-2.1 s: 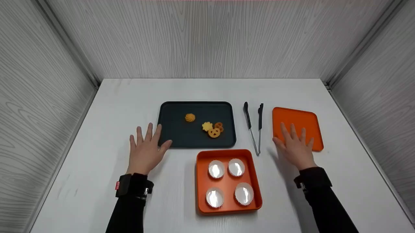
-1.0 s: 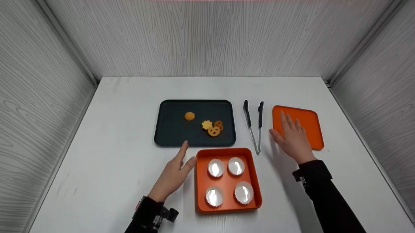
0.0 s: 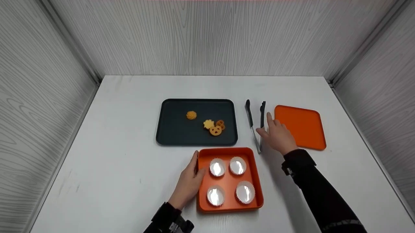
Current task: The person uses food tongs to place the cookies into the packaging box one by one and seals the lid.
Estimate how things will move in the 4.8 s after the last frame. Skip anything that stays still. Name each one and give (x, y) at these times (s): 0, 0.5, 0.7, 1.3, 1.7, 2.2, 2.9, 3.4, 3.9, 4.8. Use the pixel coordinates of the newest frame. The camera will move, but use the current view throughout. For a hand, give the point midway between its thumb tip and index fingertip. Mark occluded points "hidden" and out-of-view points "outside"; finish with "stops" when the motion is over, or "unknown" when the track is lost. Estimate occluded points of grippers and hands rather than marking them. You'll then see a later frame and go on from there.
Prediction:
black and steel food tongs: (256, 125) (256, 125) (257, 125) (257, 124) (259, 120) (247, 125) (240, 133) (238, 133) stops
right hand: (260, 119) (256, 122) (255, 122) (259, 121) (261, 119) (251, 128) (245, 134) (242, 132) (242, 133) (241, 136)

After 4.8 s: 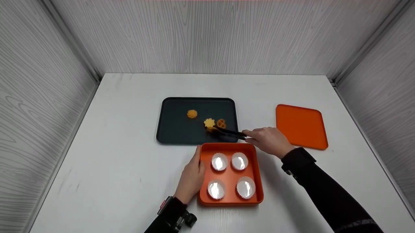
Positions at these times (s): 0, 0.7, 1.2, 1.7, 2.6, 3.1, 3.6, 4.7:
black and steel food tongs: (237, 134) (250, 135) (265, 149) (267, 159) (262, 158) (260, 153) (260, 146) (244, 132)
golden pretzel-shaped cookie: (211, 129) (221, 125) (233, 144) (238, 159) (234, 163) stops
right hand: (242, 135) (256, 137) (273, 149) (279, 160) (271, 159) (270, 155) (269, 149) (249, 136)

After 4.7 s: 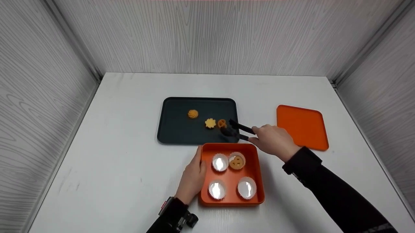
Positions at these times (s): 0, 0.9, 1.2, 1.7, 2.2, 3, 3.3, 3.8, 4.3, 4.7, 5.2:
black and steel food tongs: (245, 133) (238, 126) (238, 125) (239, 125) (243, 127) (233, 121) (233, 121) (239, 124) (237, 118) (236, 116) (238, 118)
brown pretzel-shaped cookie: (222, 124) (222, 124) (222, 124) (222, 122) (219, 119) (219, 117) (219, 117) (219, 116) (219, 116) (219, 114) (222, 117)
right hand: (250, 136) (243, 130) (243, 129) (244, 128) (246, 130) (238, 126) (237, 125) (242, 127) (241, 121) (238, 117) (242, 121)

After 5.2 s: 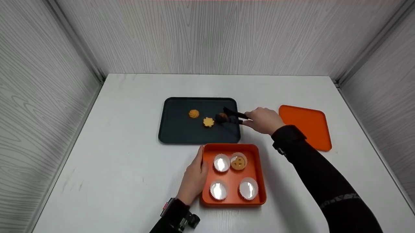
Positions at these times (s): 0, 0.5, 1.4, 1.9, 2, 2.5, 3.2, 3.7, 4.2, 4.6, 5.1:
black and steel food tongs: (239, 118) (243, 123) (253, 154) (250, 162) (250, 162) (249, 162) (250, 161) (247, 158) (247, 157) (251, 150) (251, 138)
brown pretzel-shaped cookie: (222, 116) (222, 119) (223, 151) (222, 160) (221, 160) (222, 161) (219, 159) (218, 161) (221, 164) stops
right hand: (243, 121) (246, 123) (258, 154) (255, 161) (254, 161) (253, 162) (254, 160) (251, 157) (252, 157) (256, 151) (256, 140)

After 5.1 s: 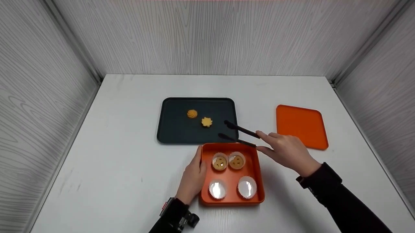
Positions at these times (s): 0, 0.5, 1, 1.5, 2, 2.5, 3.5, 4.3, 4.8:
black and steel food tongs: (250, 138) (243, 133) (235, 130) (228, 127) (225, 125) (226, 125) (246, 133) (263, 145) (274, 163)
yellow flower-shaped cookie: (207, 122) (207, 122) (207, 122) (207, 122) (207, 121) (207, 121) (221, 123) (234, 138) (242, 159)
right hand: (254, 139) (247, 133) (237, 129) (231, 125) (228, 123) (229, 124) (250, 134) (271, 147) (282, 162)

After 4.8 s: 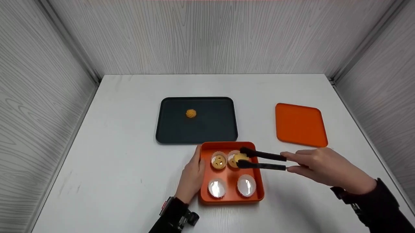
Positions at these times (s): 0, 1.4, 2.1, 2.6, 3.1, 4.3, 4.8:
black and steel food tongs: (274, 162) (271, 180) (272, 178) (272, 172) (268, 153) (229, 120) (216, 118)
yellow flower-shaped cookie: (241, 159) (243, 181) stops
right hand: (282, 161) (278, 180) (277, 176) (278, 170) (275, 153) (233, 119) (219, 116)

